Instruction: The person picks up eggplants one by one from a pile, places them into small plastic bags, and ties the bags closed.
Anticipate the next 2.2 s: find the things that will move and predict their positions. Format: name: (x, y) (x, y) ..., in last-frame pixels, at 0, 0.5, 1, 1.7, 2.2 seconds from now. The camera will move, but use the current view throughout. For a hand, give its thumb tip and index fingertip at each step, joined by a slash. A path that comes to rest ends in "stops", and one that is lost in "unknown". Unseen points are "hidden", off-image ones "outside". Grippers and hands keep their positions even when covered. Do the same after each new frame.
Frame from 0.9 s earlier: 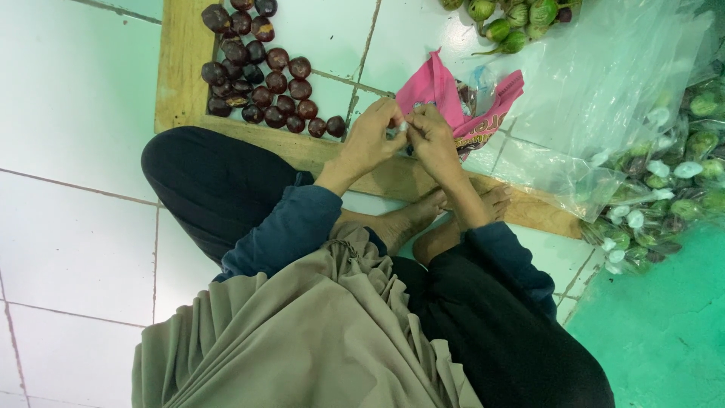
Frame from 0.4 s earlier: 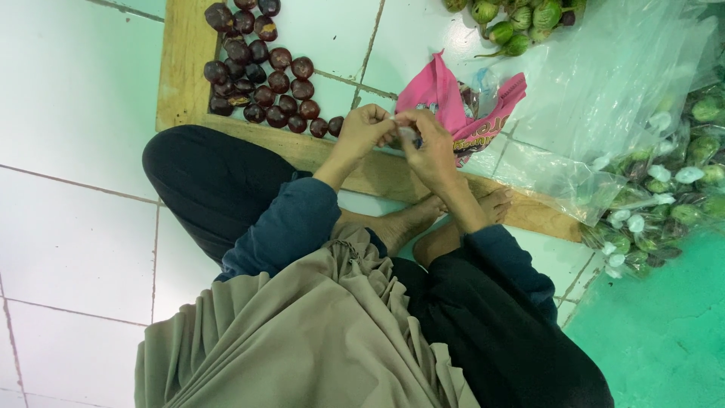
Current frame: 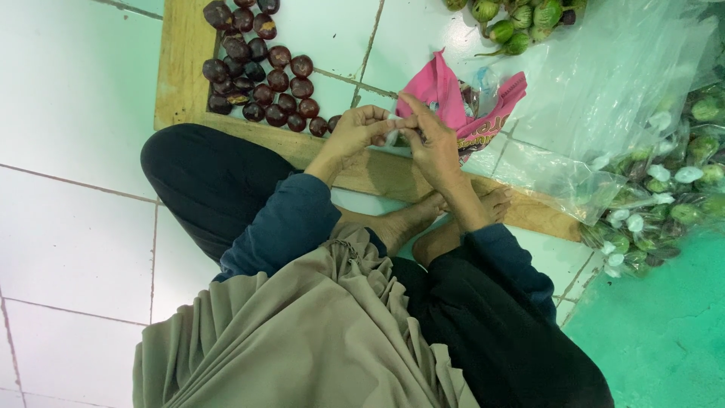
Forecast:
small clear plastic bag of eggplants: (397, 136) (397, 137) (402, 138) (432, 139) (675, 173)
left hand: (394, 125)/(393, 121) (392, 128)/(400, 122) (399, 122)/(397, 116) (426, 144)/(433, 126) (659, 217)/(691, 198)
right hand: (401, 127)/(400, 92) (399, 124)/(400, 118) (402, 123)/(398, 112) (437, 123)/(436, 116) (699, 187)/outside

